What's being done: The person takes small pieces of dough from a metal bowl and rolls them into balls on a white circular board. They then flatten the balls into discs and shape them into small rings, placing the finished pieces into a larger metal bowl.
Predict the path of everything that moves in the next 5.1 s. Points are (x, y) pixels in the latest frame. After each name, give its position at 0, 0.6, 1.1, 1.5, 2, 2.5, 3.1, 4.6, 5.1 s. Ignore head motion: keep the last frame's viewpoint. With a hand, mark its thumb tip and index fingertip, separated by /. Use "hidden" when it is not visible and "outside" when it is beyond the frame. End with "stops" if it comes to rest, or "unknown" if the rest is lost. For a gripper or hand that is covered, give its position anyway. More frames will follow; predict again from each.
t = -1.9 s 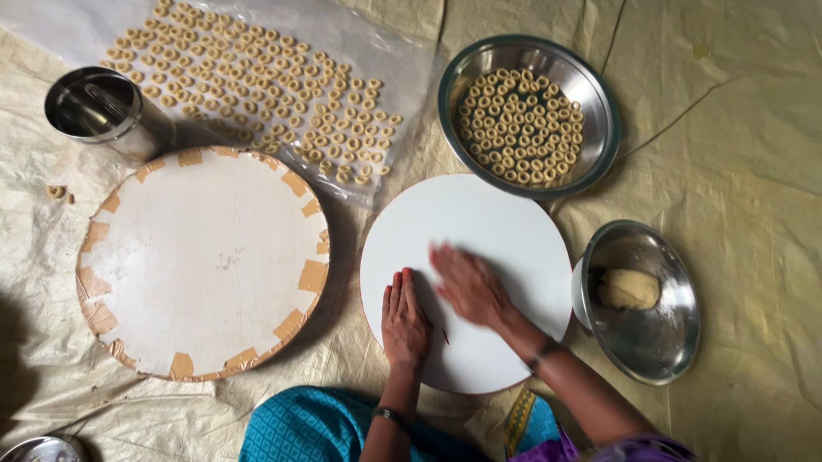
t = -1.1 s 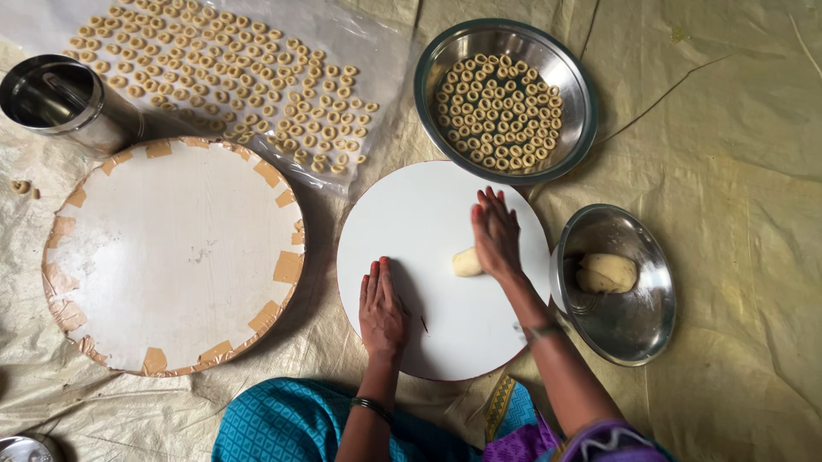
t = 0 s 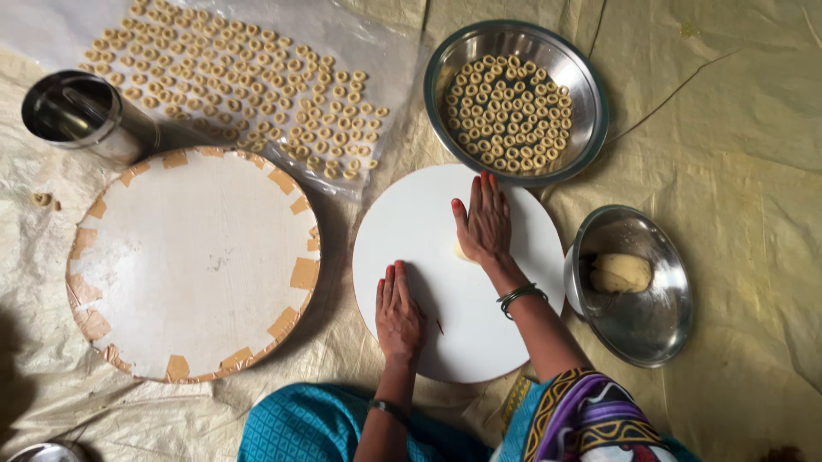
small pale dough ball: (467, 248) (457, 305) (477, 277) (494, 252) (481, 264) (475, 260) (467, 255) hidden hidden
right hand: (456, 203)/(480, 179) (435, 321)/(463, 283) (440, 290)/(432, 257) (491, 247)/(490, 236) (461, 214)/(493, 188) (431, 323)/(454, 284) (449, 212)/(485, 182) (431, 310)/(462, 274) (435, 271)/(470, 238)

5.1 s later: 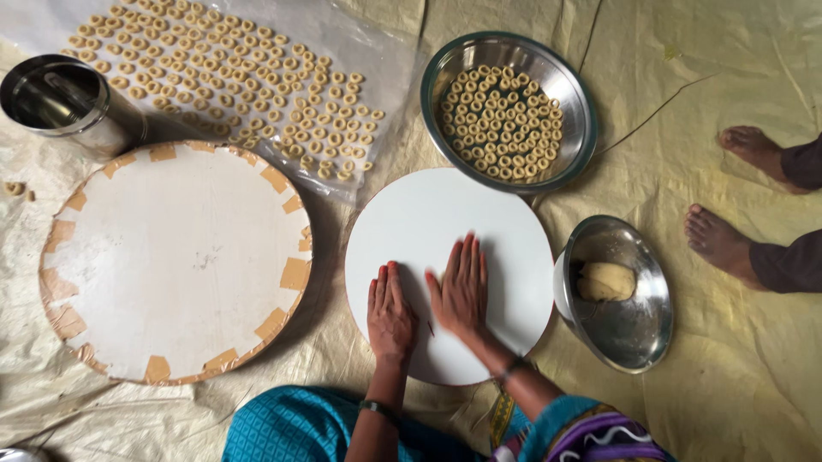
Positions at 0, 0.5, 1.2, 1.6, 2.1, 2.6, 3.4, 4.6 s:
left hand: (400, 299)/(389, 263) (399, 298)/(390, 265) (398, 297)/(391, 261) (461, 311)/(431, 287) (503, 427)/(486, 381) (505, 437)/(498, 384) (427, 328)/(391, 250) (432, 327)/(392, 246)
right hand: (427, 273)/(461, 241) (445, 222)/(482, 199) (467, 256)/(474, 241) (535, 237)/(535, 224) (576, 281)/(572, 271) (490, 240)/(492, 235) (442, 245)/(468, 211) (451, 285)/(444, 266)

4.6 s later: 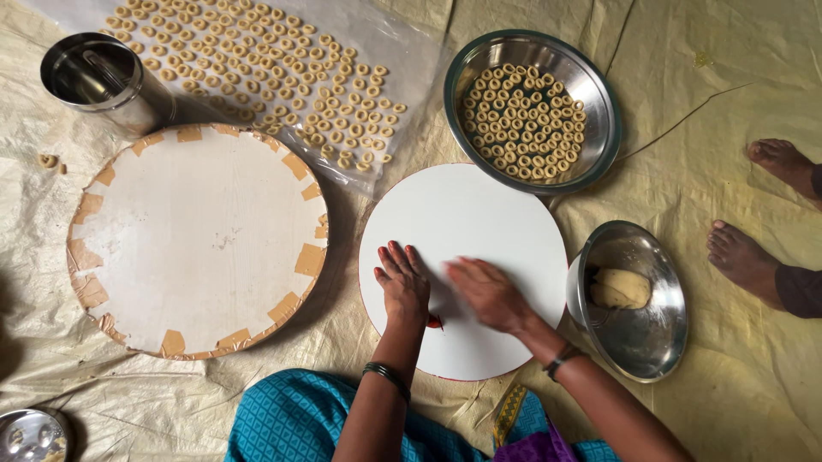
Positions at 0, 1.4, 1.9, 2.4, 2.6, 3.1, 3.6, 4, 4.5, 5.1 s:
small pale dough ball: hidden (478, 255) (488, 257) (498, 259) (503, 260) (481, 262) hidden hidden hidden (455, 307)
left hand: (437, 330)/(403, 245) (427, 326)/(406, 245) (434, 317)/(408, 243) (434, 329)/(403, 245) (427, 324)/(405, 242) (422, 314)/(405, 242) (436, 325)/(407, 246) (426, 322)/(403, 244) (415, 323)/(404, 255) (415, 332)/(401, 260)
right hand: (460, 290)/(454, 270) (466, 199)/(505, 172) (438, 288)/(470, 255) (447, 307)/(443, 283) (499, 252)/(494, 253) (471, 204)/(505, 180) (435, 292)/(464, 256) (446, 212)/(482, 182) (429, 343)/(466, 300) (429, 318)/(463, 283)

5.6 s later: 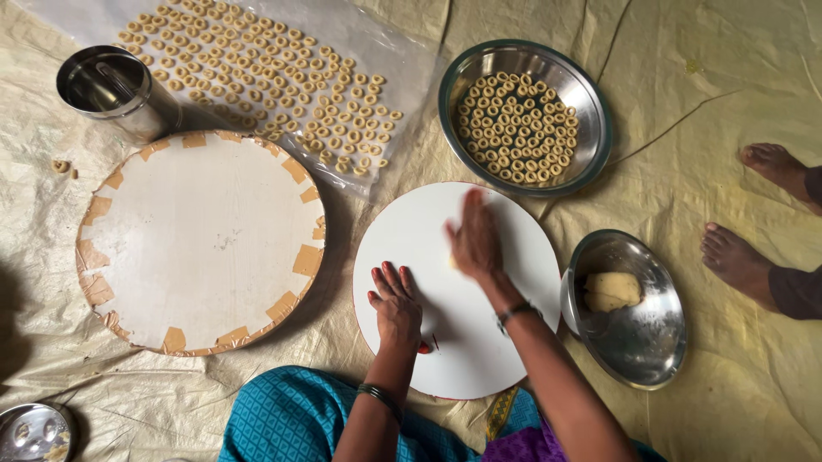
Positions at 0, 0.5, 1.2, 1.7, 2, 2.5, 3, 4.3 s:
small pale dough ball: (461, 259) (471, 267) hidden hidden hidden hidden (448, 276) (447, 290)
left hand: (412, 324)/(397, 256) (412, 325)/(398, 256) (517, 250)/(487, 209) (521, 260)/(501, 214) (513, 258)/(491, 216) (478, 259)/(461, 230) (464, 284)/(451, 264) (423, 233)/(399, 207)
right hand: (446, 224)/(468, 192) (474, 261)/(474, 252) (508, 274)/(517, 254) (512, 273)/(512, 258) (510, 274)/(513, 256) (507, 271)/(509, 254) (508, 270)/(510, 254) (489, 294)/(455, 261)

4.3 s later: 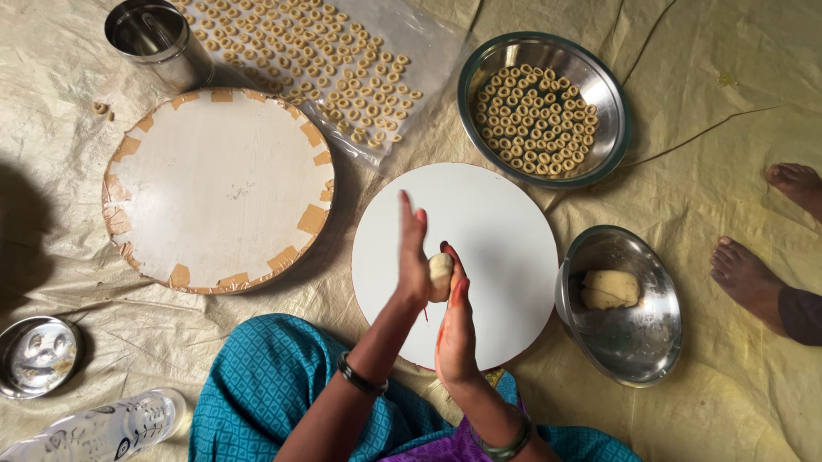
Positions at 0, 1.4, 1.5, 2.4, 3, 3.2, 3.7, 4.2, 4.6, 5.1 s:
small pale dough ball: (439, 276) (413, 276) (412, 279) (475, 272) (466, 273) (463, 273) (440, 236) (434, 264) (475, 276) (473, 271)
left hand: (423, 218)/(407, 194) (404, 215)/(446, 256) (404, 212)/(447, 256) (453, 240)/(476, 240) (467, 229)/(443, 202) (468, 228)/(463, 218) (419, 202)/(440, 211) (409, 211)/(430, 246) (448, 219)/(466, 207) (456, 222)/(419, 191)
right hand: (474, 282)/(450, 250) (429, 291)/(437, 237) (430, 290)/(435, 235) (513, 245)/(485, 216) (484, 258)/(460, 249) (487, 251)/(464, 248) (437, 307)/(454, 231) (532, 252)/(500, 226) (521, 251)/(476, 213) (471, 256)/(453, 264)

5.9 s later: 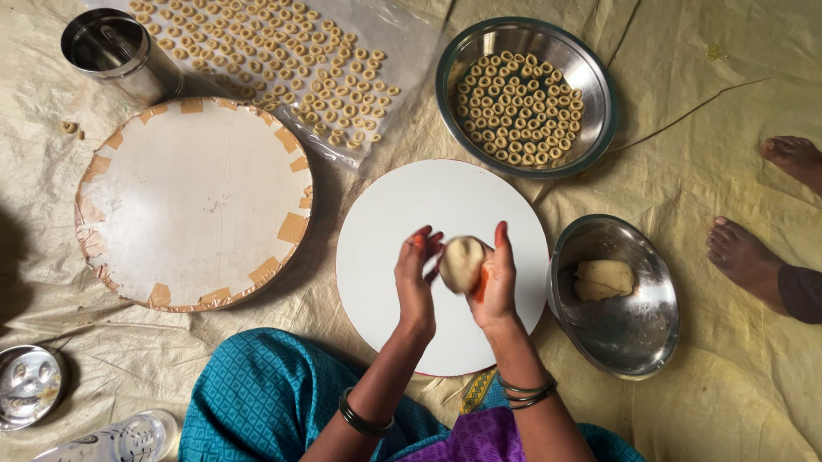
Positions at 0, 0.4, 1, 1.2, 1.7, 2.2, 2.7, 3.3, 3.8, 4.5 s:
small pale dough ball: (462, 263) (430, 254) (420, 275) (428, 275) (467, 276) (455, 264) (469, 273) (396, 243) (420, 270) (467, 269)
left hand: (415, 238)/(431, 228) (449, 247)/(433, 213) (395, 215)/(422, 252) (401, 217)/(425, 253) (454, 249)/(465, 243) (444, 224)/(412, 189) (426, 237)/(458, 236) (412, 231)/(412, 223) (405, 225)/(429, 256) (449, 240)/(460, 244)
right hand: (506, 229)/(452, 240) (505, 237)/(446, 225) (502, 229)/(467, 239) (492, 234)/(460, 238) (491, 232)/(444, 218) (476, 246)/(437, 239) (488, 231)/(464, 258) (507, 230)/(442, 227) (476, 236)/(457, 242) (490, 234)/(454, 209)

